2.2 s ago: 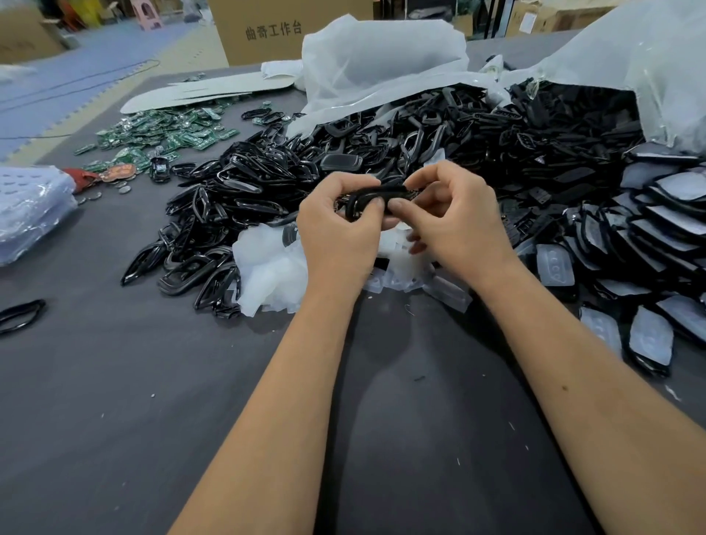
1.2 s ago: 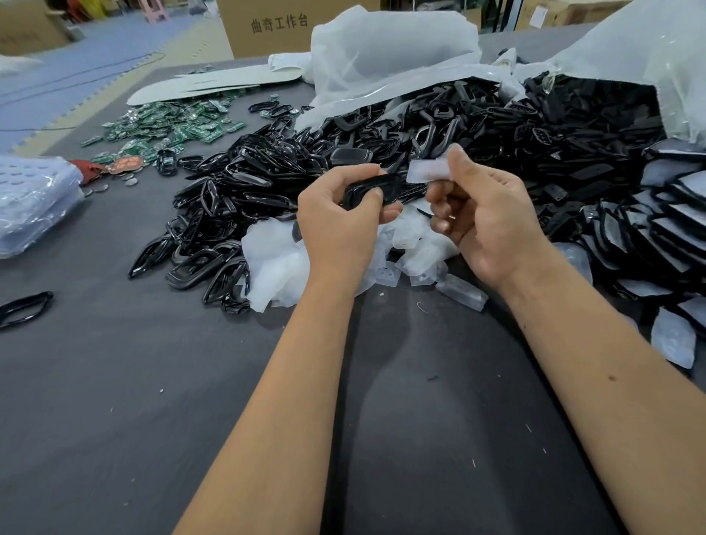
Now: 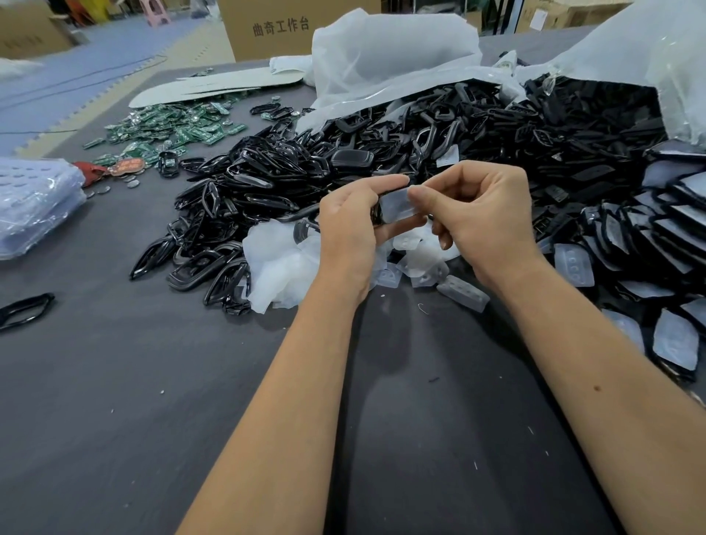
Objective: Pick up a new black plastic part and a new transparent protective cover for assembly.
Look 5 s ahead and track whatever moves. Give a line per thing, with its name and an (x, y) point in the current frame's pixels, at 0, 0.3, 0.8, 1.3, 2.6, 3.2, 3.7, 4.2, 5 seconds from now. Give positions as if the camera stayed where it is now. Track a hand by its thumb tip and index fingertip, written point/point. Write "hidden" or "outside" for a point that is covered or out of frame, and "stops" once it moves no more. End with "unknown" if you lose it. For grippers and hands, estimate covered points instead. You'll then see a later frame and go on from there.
left hand: (374, 208)/(403, 191) (378, 211)/(407, 194) (391, 213)/(410, 189) (388, 209)/(408, 189) (393, 209)/(408, 191) (392, 205)/(407, 189) (398, 204)/(407, 189) (393, 208)/(405, 188) (391, 209)/(404, 196)
right hand: (411, 192)/(423, 200) (410, 191)/(420, 200) (414, 188)/(424, 199) (419, 183)/(426, 196) (412, 184)/(424, 199) (413, 182)/(439, 203) (418, 188)/(423, 198) (416, 192)/(417, 205) (415, 197)/(417, 209)

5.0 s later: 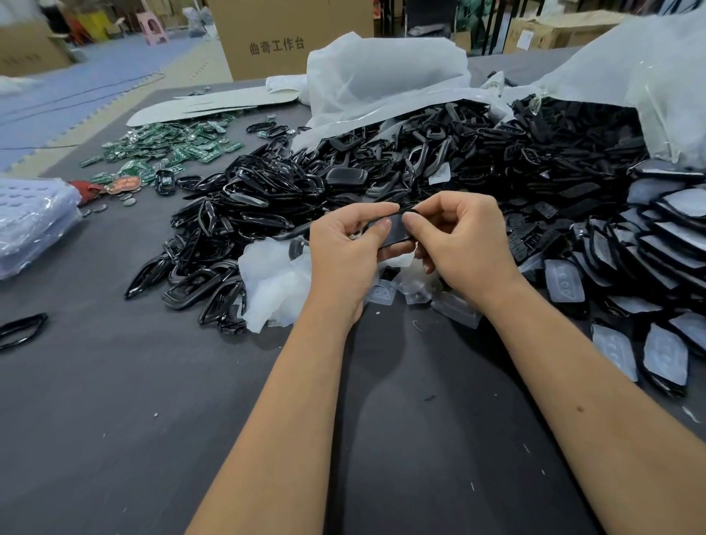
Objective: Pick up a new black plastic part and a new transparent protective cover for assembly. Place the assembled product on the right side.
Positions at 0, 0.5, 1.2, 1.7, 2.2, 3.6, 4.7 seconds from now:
black key fob shell: (389, 228) (377, 230) (385, 201) (383, 199) (387, 210) (670, 238) (653, 238)
translucent protective cover: (392, 228) (377, 227) hidden hidden hidden (669, 233) (653, 234)
left hand: (385, 226)/(397, 214) (375, 225)/(387, 211) (357, 196)/(378, 207) (364, 195)/(375, 200) (369, 201)/(374, 199) (688, 241)/(658, 249) (390, 203)/(389, 191)
right hand: (408, 215)/(410, 226) (394, 222)/(388, 213) (400, 206)/(398, 211) (408, 218)/(402, 193) (405, 221)/(400, 189) outside/(664, 218) (475, 211)/(456, 204)

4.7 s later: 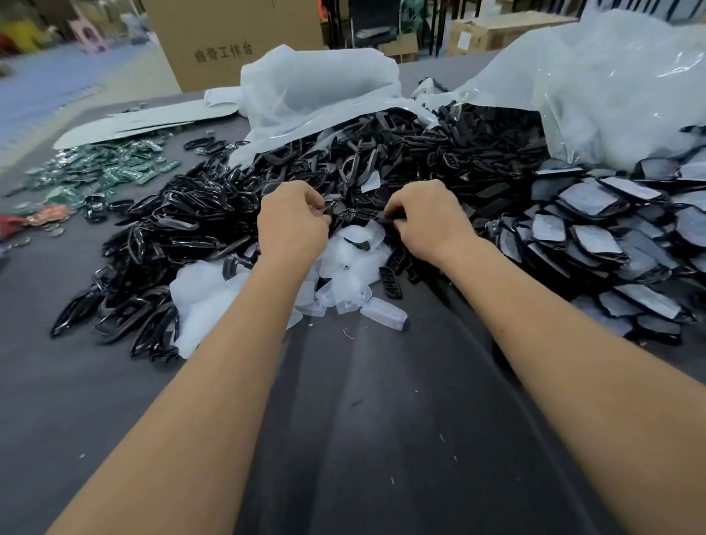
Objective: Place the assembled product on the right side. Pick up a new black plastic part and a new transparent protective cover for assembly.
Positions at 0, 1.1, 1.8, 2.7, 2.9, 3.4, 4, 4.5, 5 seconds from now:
black key fob shell: hidden (267, 226) (315, 233) (327, 231) (324, 228) (327, 232) (278, 221) (268, 217) (268, 216)
black button insert: hidden (335, 228) (346, 205) (341, 223) (330, 227) (328, 231) (280, 221) (270, 217) (270, 216)
left hand: (322, 215)/(320, 204) (280, 225)/(279, 207) (286, 226)/(274, 230) (319, 241)/(313, 234) (318, 237)/(312, 228) (319, 239)/(314, 235) (274, 232)/(266, 216) (265, 225)/(256, 213) (264, 225)/(255, 213)
right hand: (403, 217)/(387, 211) (339, 231)/(307, 221) (353, 216)/(353, 209) (333, 225)/(353, 217) (334, 224)/(342, 233) (332, 234)/(336, 248) (333, 238)/(344, 240) (357, 226)/(351, 231) (338, 230)/(338, 206)

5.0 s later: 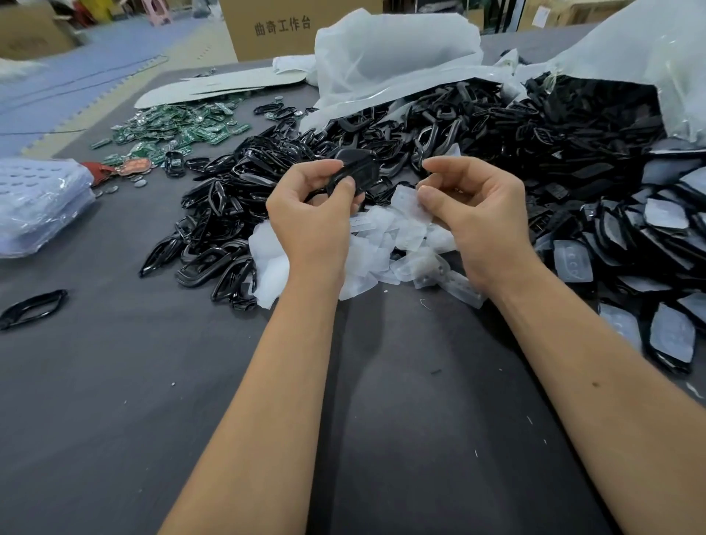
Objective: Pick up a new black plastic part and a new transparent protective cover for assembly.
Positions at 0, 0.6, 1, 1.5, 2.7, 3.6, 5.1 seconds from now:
black key fob shell: (353, 176) (377, 187) (388, 190) (384, 194) (403, 201) (404, 198) (378, 198)
black button insert: (355, 176) (379, 187) (390, 190) hidden hidden hidden hidden
translucent protective cover: (409, 202) (437, 186) (439, 171) (406, 187) (405, 200) (406, 197) (378, 194)
left hand: (347, 185)/(341, 172) (368, 194)/(365, 177) (379, 197)/(379, 178) (380, 194)/(387, 183) (398, 204)/(399, 185) (395, 202)/(399, 183) (368, 191)/(372, 184)
right hand: (423, 197)/(426, 172) (433, 186)/(438, 196) (452, 161)/(439, 178) (421, 186)/(415, 177) (417, 184)/(430, 192) (422, 181)/(423, 195) (396, 207)/(392, 186)

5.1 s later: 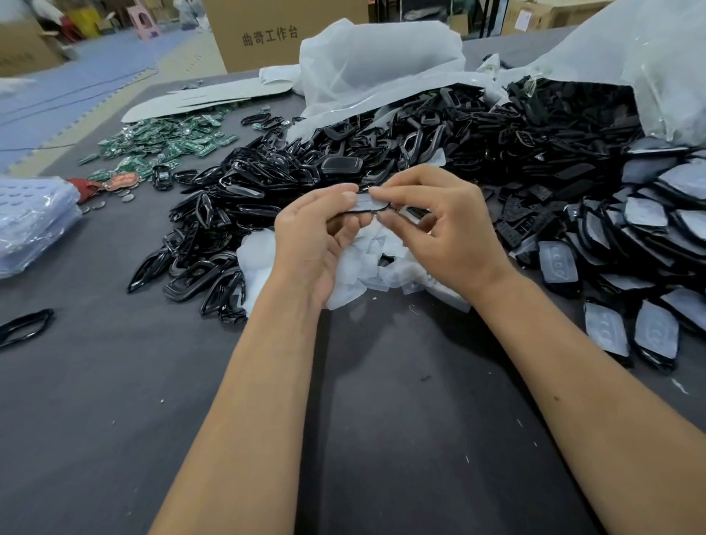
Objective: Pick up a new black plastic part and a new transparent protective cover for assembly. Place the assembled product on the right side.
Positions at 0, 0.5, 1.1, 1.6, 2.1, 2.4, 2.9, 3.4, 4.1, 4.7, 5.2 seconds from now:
black key fob shell: (365, 205) (373, 186) (386, 199) (392, 206) (510, 173) (666, 160) (645, 182) (626, 203) stops
black button insert: hidden (374, 188) (387, 199) (394, 205) (518, 172) hidden hidden hidden hidden hidden hidden
translucent protective cover: (365, 202) hidden hidden hidden hidden (660, 151) (642, 176) (626, 198) stops
black key fob shell: hidden hidden hidden hidden hidden hidden hidden hidden (332, 212) (347, 209) (361, 190)
left hand: (353, 199)/(357, 193) (364, 193)/(365, 191) (372, 202)/(377, 198) (381, 211)/(386, 206) (495, 198)/(503, 189) (644, 198)/(662, 201) (480, 218)/(505, 205) (341, 209)/(354, 185) (316, 213)/(317, 207) (334, 179)/(348, 203) (368, 208)/(347, 184)
right hand: (382, 215)/(377, 193) (394, 205)/(382, 195) (402, 201)/(396, 172) (406, 214)/(408, 177) (555, 191)/(514, 148) outside/(648, 166) (599, 182)/(538, 180) (494, 198)/(465, 192) (432, 191)/(426, 193) (402, 219)/(415, 204) (406, 198)/(406, 186)

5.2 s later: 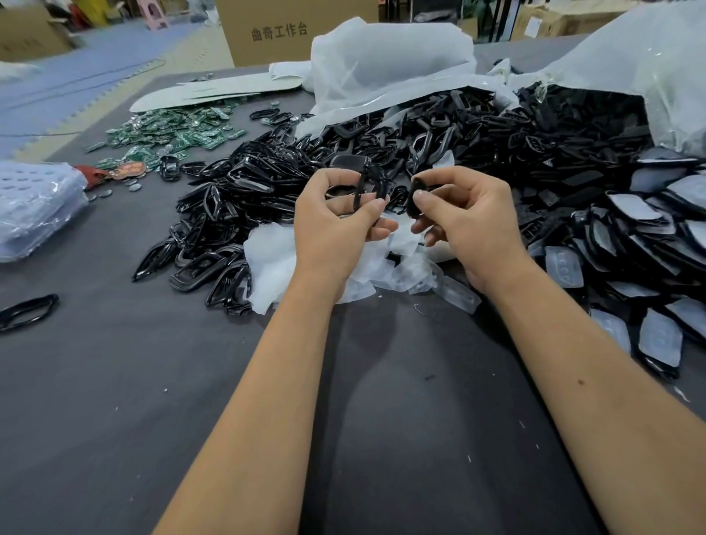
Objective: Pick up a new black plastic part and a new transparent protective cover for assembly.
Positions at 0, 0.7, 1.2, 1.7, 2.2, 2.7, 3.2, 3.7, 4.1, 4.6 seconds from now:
black key fob shell: (371, 188) (366, 210) (383, 219) (388, 218) (392, 213) (397, 198) (381, 187) (384, 186) (353, 179) (368, 200)
black button insert: (416, 196) (397, 192) (390, 219) (394, 219) (395, 214) (399, 198) (384, 187) (386, 186) (355, 179) (370, 200)
left hand: (377, 206)/(358, 181) (356, 205)/(343, 205) (363, 212)/(378, 203) (385, 217)/(381, 205) (386, 215)/(378, 203) (387, 209)/(376, 198) (375, 196)/(361, 189) (380, 201)/(365, 201) (345, 187)/(335, 187) (360, 207)/(355, 193)
right hand: (415, 198)/(416, 185) (412, 195)/(417, 192) (400, 218)/(405, 214) (405, 221)/(409, 218) (403, 216)/(413, 211) (405, 202)/(413, 200) (402, 194)/(410, 188) (396, 221)/(398, 221) (428, 190)/(419, 182) (411, 180)/(410, 187)

